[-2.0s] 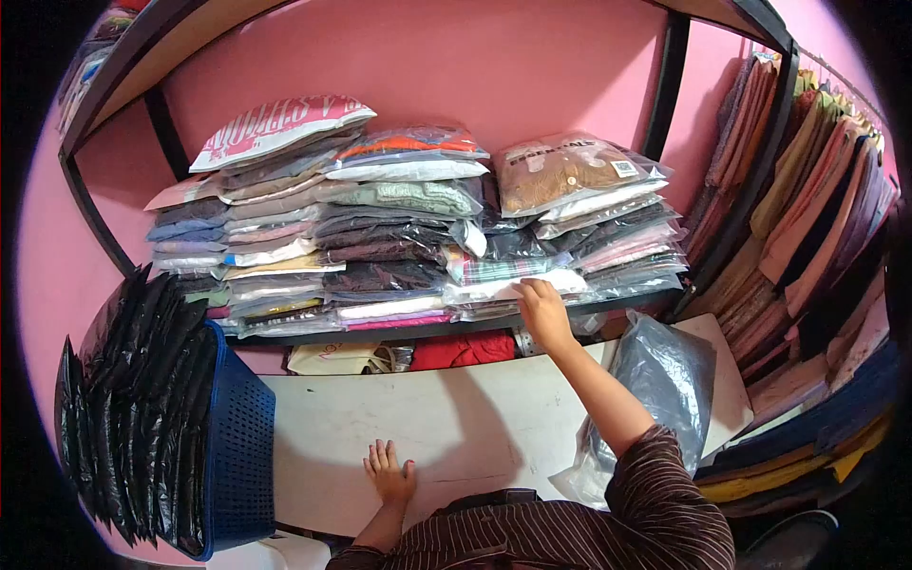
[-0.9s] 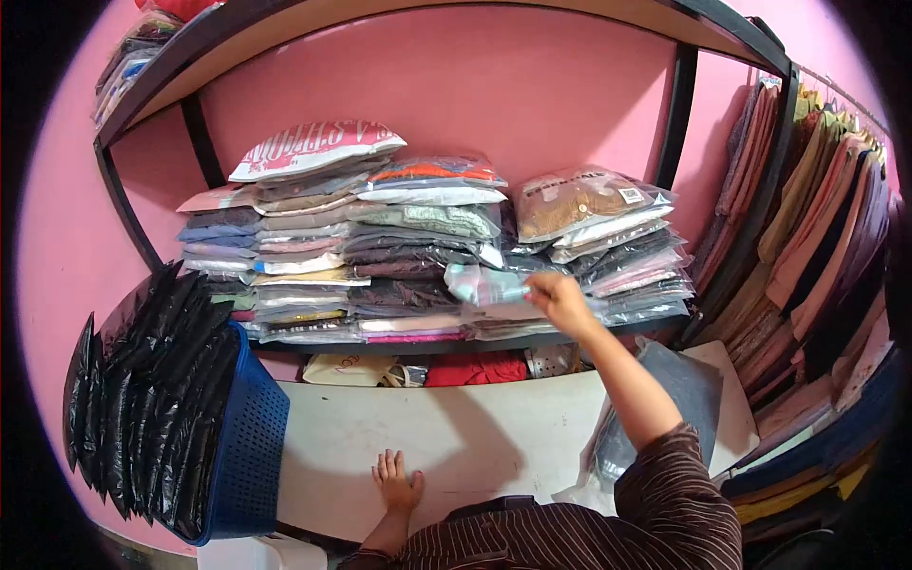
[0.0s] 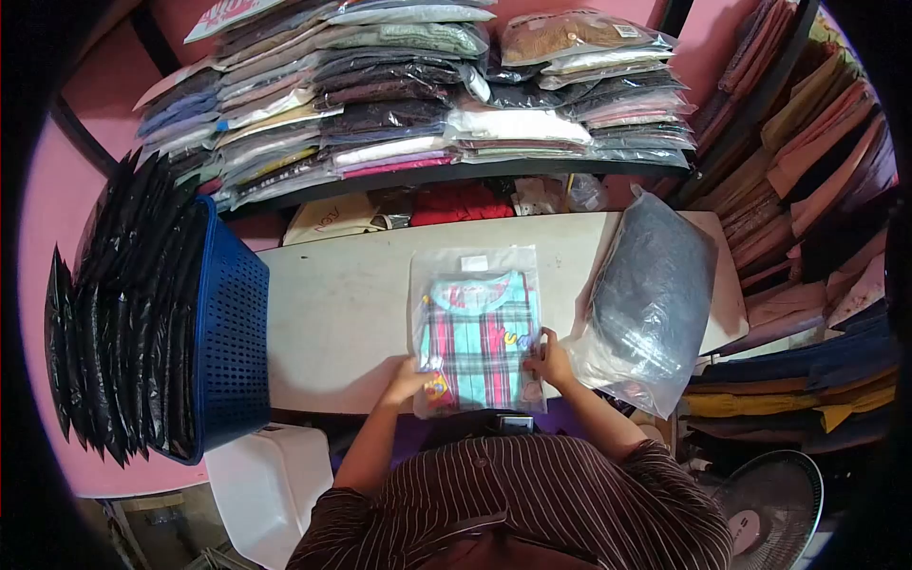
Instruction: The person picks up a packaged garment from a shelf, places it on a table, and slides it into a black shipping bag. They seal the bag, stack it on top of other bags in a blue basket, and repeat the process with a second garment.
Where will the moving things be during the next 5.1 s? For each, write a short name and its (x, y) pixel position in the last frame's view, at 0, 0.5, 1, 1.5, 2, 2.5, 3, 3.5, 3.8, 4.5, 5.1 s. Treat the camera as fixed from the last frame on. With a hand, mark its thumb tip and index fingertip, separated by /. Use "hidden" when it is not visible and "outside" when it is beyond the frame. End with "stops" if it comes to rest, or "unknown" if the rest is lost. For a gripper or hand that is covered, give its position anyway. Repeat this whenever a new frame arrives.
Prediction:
turquoise plaid garment in clear bag: (477, 336) (471, 359) (454, 238) (463, 306) (459, 194) (456, 215) (465, 293) (464, 289) (463, 284) (468, 290) (472, 330)
left hand: (433, 368)/(427, 356) (414, 297)/(414, 300) (354, 254)/(358, 247) (349, 255)/(348, 257) (331, 205)/(331, 203) (339, 181)/(341, 170) (416, 332)/(415, 326) (430, 337)/(422, 307) (442, 349)/(451, 313) (395, 293)/(397, 300) (438, 344)/(417, 315)
right hand: (527, 366)/(544, 335) (510, 288)/(511, 292) (547, 240)/(540, 234) (562, 225)/(554, 221) (581, 160)/(570, 157) (569, 154)/(556, 155) (524, 312)/(525, 316) (519, 300)/(527, 304) (506, 316)/(517, 287) (529, 279)/(527, 273) (540, 372)/(539, 369)

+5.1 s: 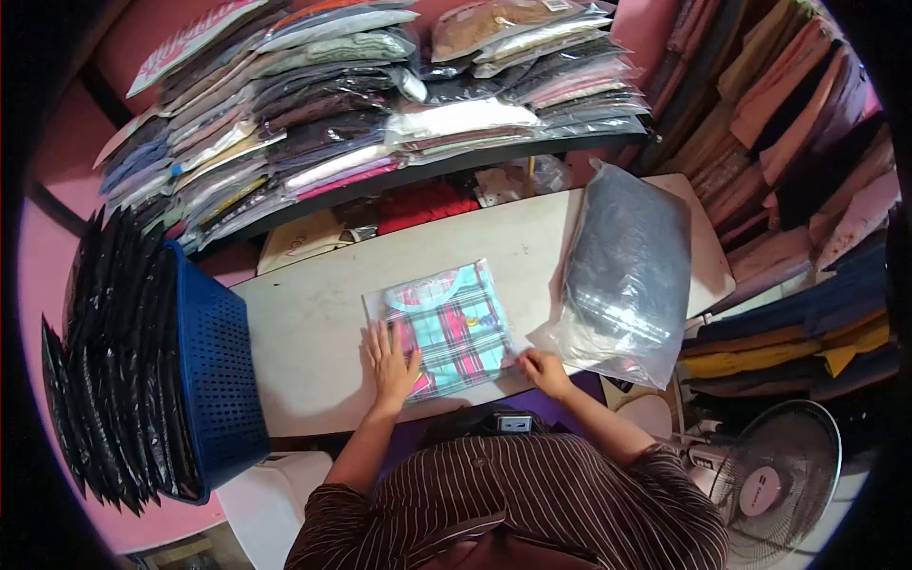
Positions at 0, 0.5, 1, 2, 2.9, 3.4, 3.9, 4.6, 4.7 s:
turquoise plaid garment in clear bag: (445, 332) (452, 331) (451, 330) (449, 331) (449, 331) (449, 331) (444, 327) (462, 314) (459, 315)
black shipping bag: hidden hidden hidden (536, 374) (254, 369) (337, 387) (321, 372) (319, 341) (319, 341)
left hand: (415, 351)/(390, 324) (422, 359)/(401, 329) (423, 359)/(401, 330) (449, 355)/(430, 328) (257, 397)/(244, 367) (419, 376)/(399, 373) (374, 371)/(337, 354) (443, 364)/(457, 336) (446, 360)/(454, 333)
right hand: (522, 363)/(521, 360) (593, 307)/(604, 297) (607, 292)/(611, 287) (508, 323)/(504, 335) (552, 312)/(551, 293) (518, 295)/(527, 268) (456, 305)/(437, 261) (488, 303)/(475, 274) (482, 312)/(463, 277)

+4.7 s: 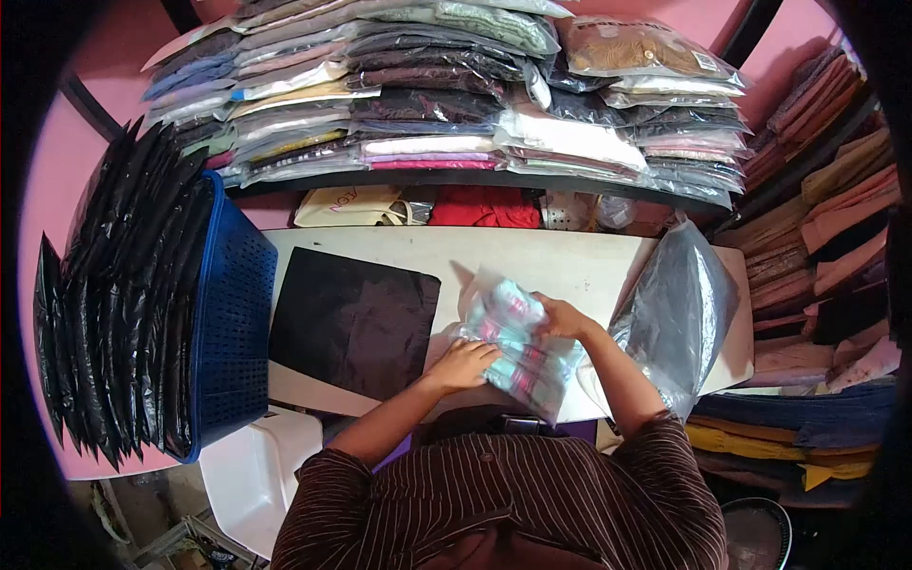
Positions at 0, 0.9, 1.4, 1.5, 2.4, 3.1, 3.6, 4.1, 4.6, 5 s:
turquoise plaid garment in clear bag: (516, 342) (496, 344) (461, 353) (452, 356) (441, 367) (434, 363) (437, 374) (433, 383) (440, 375) (443, 368)
black shipping bag: (355, 322) (353, 327) (340, 325) (339, 327) (335, 329) (347, 309) (346, 315) (350, 312) (356, 313) (357, 316)
left hand: (483, 377)/(499, 353) (424, 353)/(414, 341) (386, 330)/(389, 334) (380, 329)/(381, 331) (396, 355)/(396, 334) (367, 343)/(361, 332) (388, 346)/(388, 332) (414, 374)/(403, 347) (415, 393)/(416, 367) (431, 395)/(411, 362)
right hand: (534, 341)/(524, 299) (515, 371)/(520, 311) (489, 368)/(471, 319) (484, 365)/(455, 327) (450, 373)/(429, 316) (455, 371)/(437, 314) (437, 380)/(427, 329) (430, 337)/(440, 321) (448, 306)/(459, 294) (461, 330)/(473, 307)

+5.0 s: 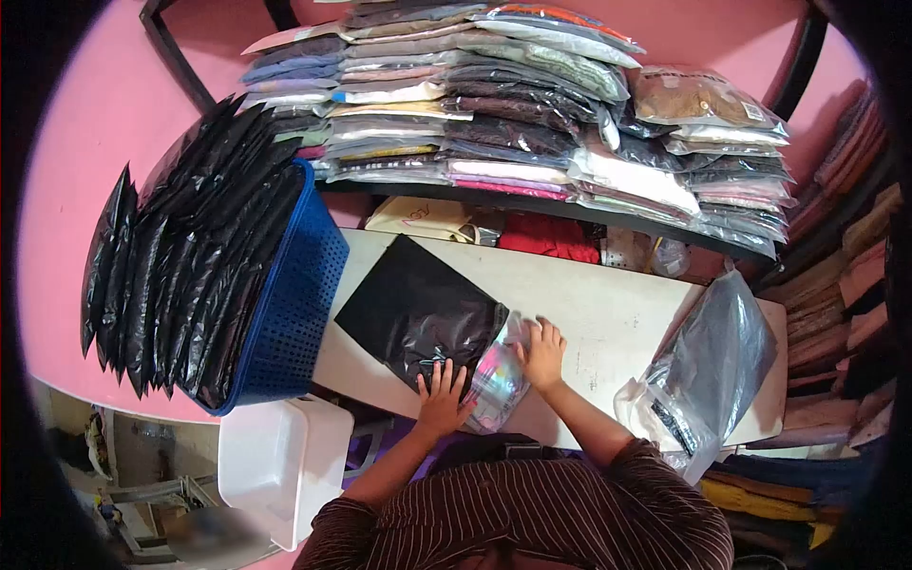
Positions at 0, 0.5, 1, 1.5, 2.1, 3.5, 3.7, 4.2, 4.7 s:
turquoise plaid garment in clear bag: (494, 373) (505, 371) (546, 365) (555, 287) (532, 305) hidden hidden hidden hidden
black shipping bag: (419, 318) (419, 321) (460, 339) (534, 365) (523, 389) (529, 345) (526, 343) (531, 332) (529, 335)
left hand: (474, 404)/(462, 369) (485, 341)/(503, 294) (518, 332)/(528, 315) (496, 317)/(474, 271) (447, 334)/(445, 334) (513, 368)/(503, 332) (515, 389)/(512, 351) (532, 338)/(527, 304) (531, 340)/(526, 306)
right hand: (515, 345)/(530, 326) (518, 417)/(525, 420) (551, 439)/(545, 420) (589, 345)/(622, 311) (610, 356)/(607, 349) (572, 371)/(594, 346) (576, 389)/(592, 350) (537, 337)/(553, 304) (535, 345)/(542, 315)

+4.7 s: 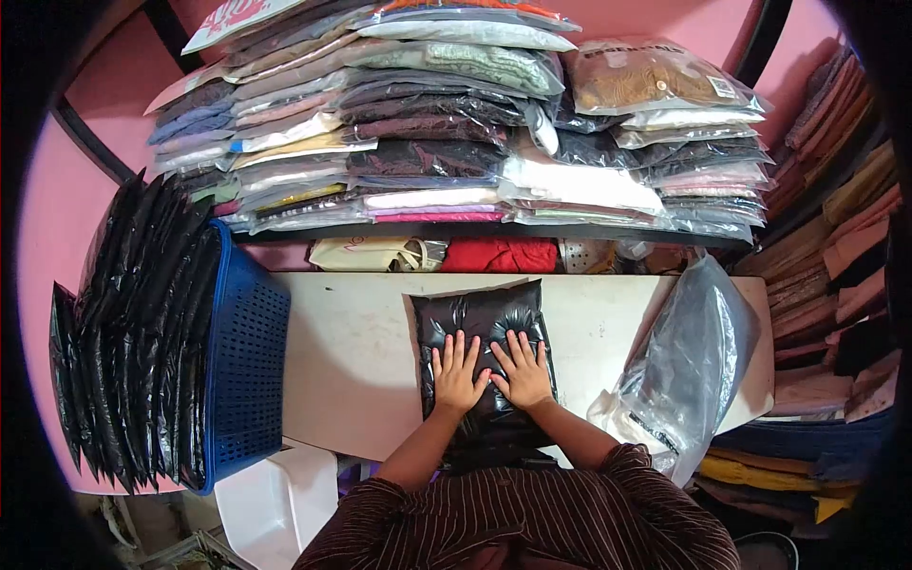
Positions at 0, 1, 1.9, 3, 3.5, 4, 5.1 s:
black shipping bag: (484, 368) (485, 363) (484, 370) (482, 384) (477, 386) (481, 383) (480, 355)
left hand: (488, 372)/(475, 338) (438, 315)/(416, 295) (476, 413)/(464, 379) (424, 476)/(431, 467) (407, 456)/(410, 439) (434, 466)/(437, 453) (465, 441)/(464, 414)
right hand: (493, 377)/(495, 344) (512, 305)/(523, 281) (497, 415)/(490, 385) (562, 462)/(547, 440) (482, 479)/(472, 464) (551, 434)/(554, 409) (554, 385)/(559, 382)

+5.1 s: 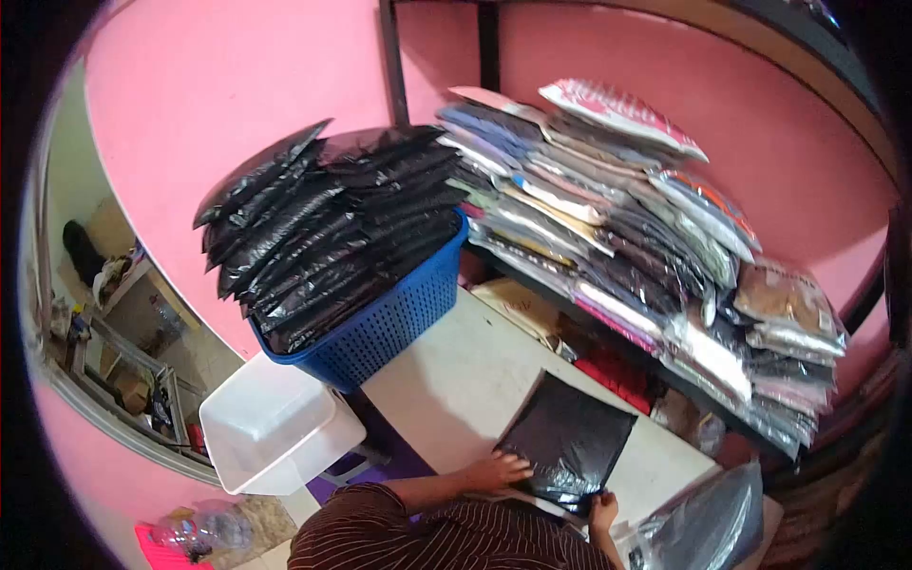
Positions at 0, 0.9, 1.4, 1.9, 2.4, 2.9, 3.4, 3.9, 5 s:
black shipping bag: (566, 440) (592, 403) (503, 257) (416, 101) (341, 168) (318, 165) (326, 161) (308, 165) (323, 158)
left hand: (510, 491)/(529, 470) (541, 381)/(541, 380) (511, 130)/(520, 133) (300, 60)/(297, 60) (257, 147)/(264, 114) (250, 204)/(249, 159) (252, 204)/(256, 155) (286, 253)/(272, 195) (508, 452)/(507, 422)
right hand: (593, 498)/(598, 499) (662, 414)/(660, 412) (566, 330)/(563, 337) (421, 115)/(476, 114) (375, 139)/(429, 116) (372, 151)/(415, 122) (350, 145)/(362, 132) (445, 314)/(457, 287) (589, 529)/(614, 494)

